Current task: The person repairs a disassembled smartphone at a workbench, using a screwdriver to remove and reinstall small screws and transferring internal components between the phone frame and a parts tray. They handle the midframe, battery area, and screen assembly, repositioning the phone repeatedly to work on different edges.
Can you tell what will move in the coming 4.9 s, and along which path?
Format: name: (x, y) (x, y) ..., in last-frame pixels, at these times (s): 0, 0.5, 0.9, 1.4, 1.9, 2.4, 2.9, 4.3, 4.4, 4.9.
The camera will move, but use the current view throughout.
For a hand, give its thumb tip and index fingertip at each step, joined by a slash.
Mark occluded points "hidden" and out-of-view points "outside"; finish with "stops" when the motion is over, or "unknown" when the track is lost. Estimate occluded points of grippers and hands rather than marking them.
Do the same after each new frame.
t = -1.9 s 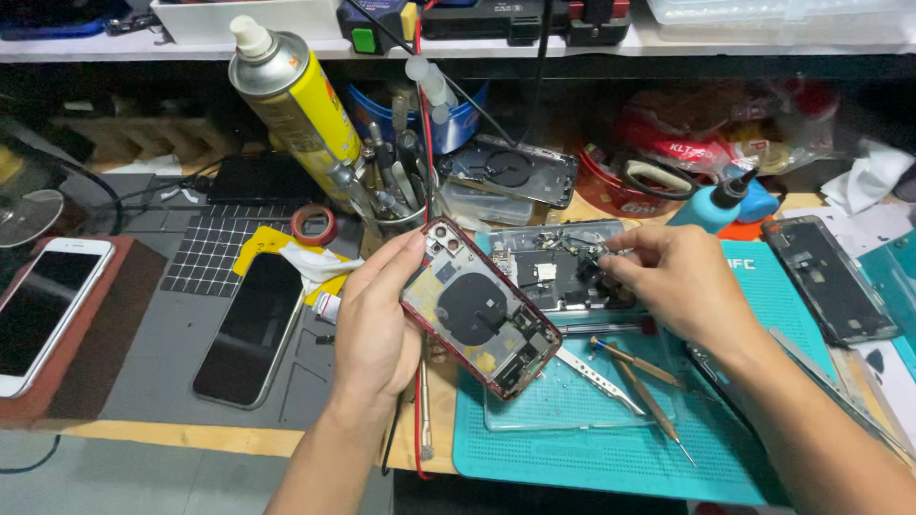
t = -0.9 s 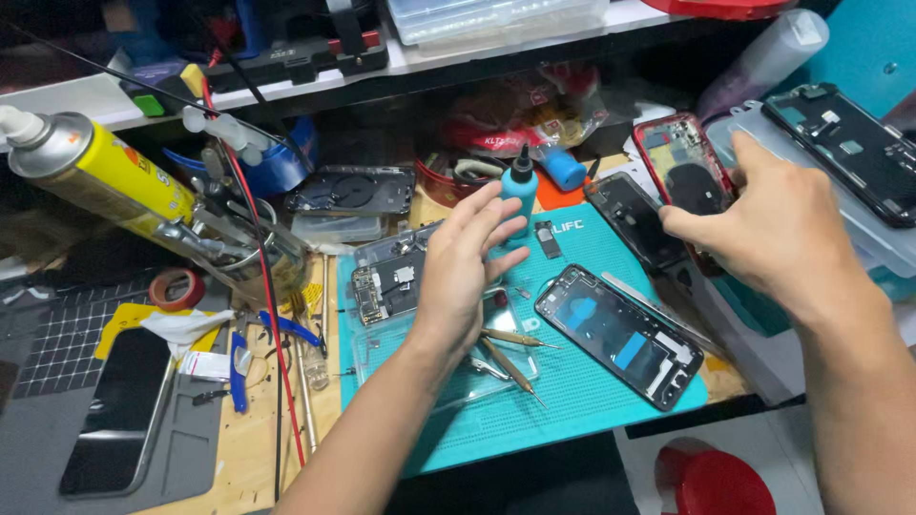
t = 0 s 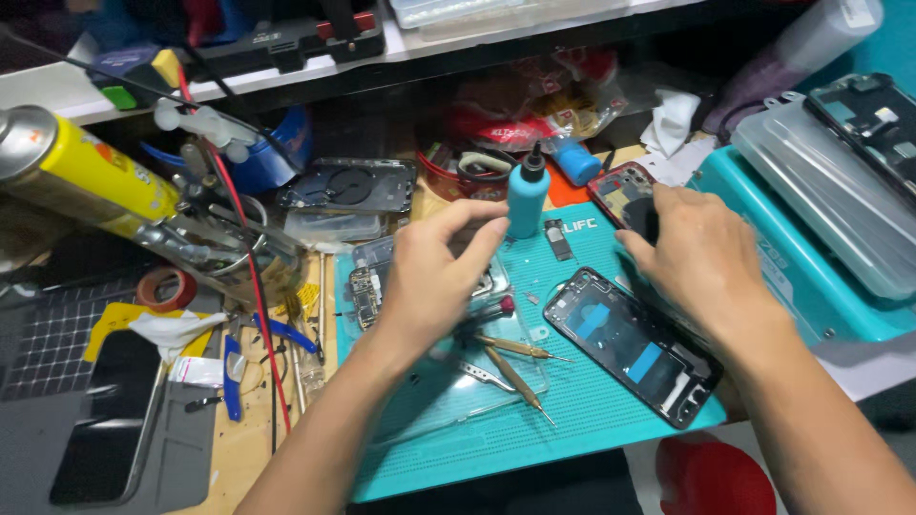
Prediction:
red phone back housing: (634, 205) (662, 218) stops
pair of brass screwdrivers: (515, 366) (515, 366) (487, 336) (508, 273) (504, 277) (505, 263) (467, 257) hidden hidden hidden
red-capped silver screwdriver: (487, 310) (487, 310) (487, 310) (469, 294) (451, 276) (433, 258) (423, 261) (579, 218) (580, 214) (583, 222)
left hand: (498, 229)/(500, 214) (388, 324)/(385, 309) (404, 307)/(400, 281) (468, 325)/(464, 321) (479, 329)/(474, 316) (428, 292)/(421, 282) (452, 292)/(454, 268) (581, 237)/(576, 220) (584, 234)/(577, 217) (594, 240)/(592, 243)
right hand: (620, 238)/(658, 213) (489, 354)/(509, 315) (502, 352)/(515, 330) (526, 290)/(544, 291) (522, 289)/(499, 279) (520, 238)/(502, 240) (481, 241)/(472, 228) (588, 228)/(602, 221) (588, 232)/(604, 227) (600, 238)/(609, 227)

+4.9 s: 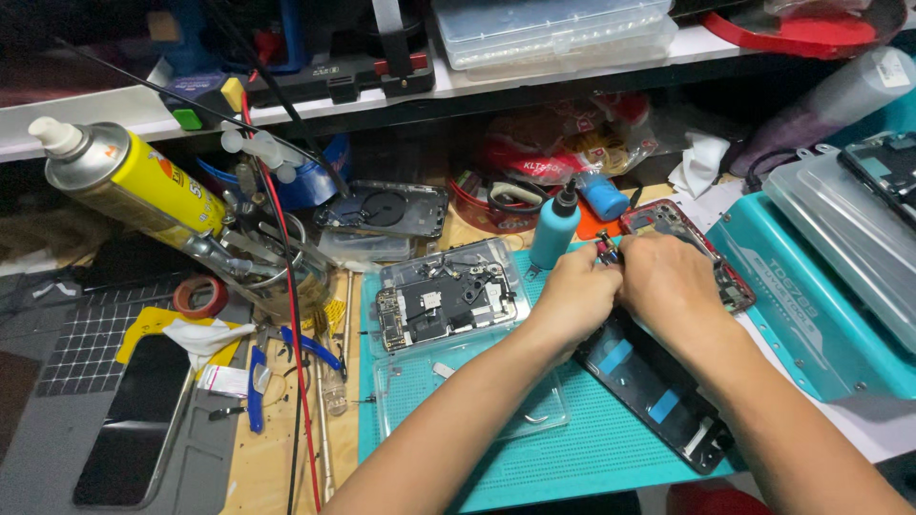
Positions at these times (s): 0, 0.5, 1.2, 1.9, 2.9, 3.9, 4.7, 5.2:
silver perforated tweezers: (445, 370) (445, 370) (445, 370) (445, 370) (416, 365) (561, 309) hidden hidden
left hand: (617, 273)/(614, 276) (514, 296)/(517, 266) (427, 345)/(414, 265) (423, 329)/(439, 265) (448, 367)/(461, 344) (547, 305)/(562, 278) (433, 324)/(430, 258) (437, 336)/(428, 260)
right hand: (622, 272)/(631, 261) (586, 277)/(597, 268) (514, 298)/(480, 272) (506, 305)/(493, 280) (506, 390)/(507, 370) (625, 326)/(622, 296) (529, 300)/(500, 282) (508, 296)/(493, 277)

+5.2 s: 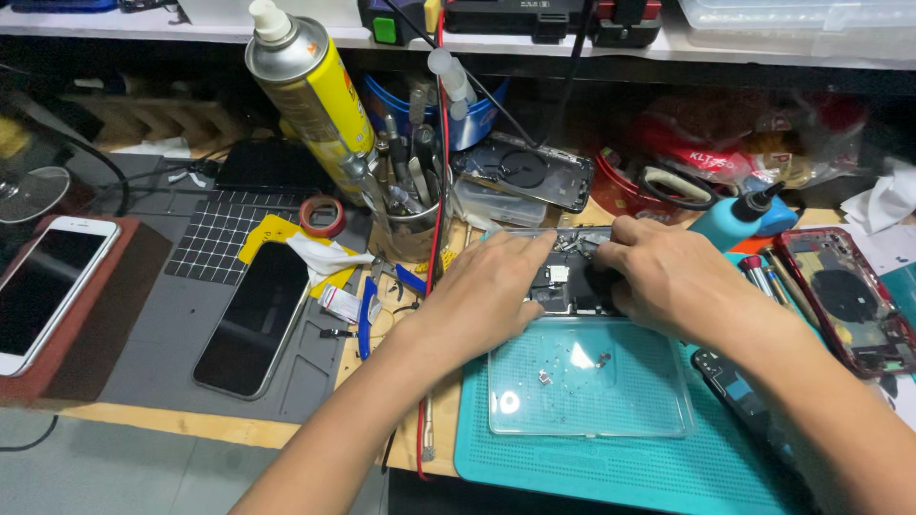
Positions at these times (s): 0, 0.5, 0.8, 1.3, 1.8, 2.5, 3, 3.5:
black phone midframe with components: (570, 279) (576, 275) (583, 275) (586, 276) (585, 272) (610, 346) (604, 374) (586, 379)
small dark phone component: hidden (627, 257) (637, 239) (656, 228) (667, 235) (669, 226) (668, 245) (647, 264)
left hand: (535, 310)/(546, 232) (539, 302)/(561, 228) (545, 297)/(566, 234) (537, 319)/(565, 238) (537, 327)/(561, 242) (548, 386)/(577, 294) (546, 408)/(575, 324) (581, 321)/(572, 293)
right hand: (617, 289)/(603, 265) (625, 273)/(638, 241) (639, 258)/(643, 224) (668, 252)/(676, 226) (669, 251)/(680, 226) (677, 243)/(687, 214) (675, 263)/(684, 229) (656, 282)/(662, 253)

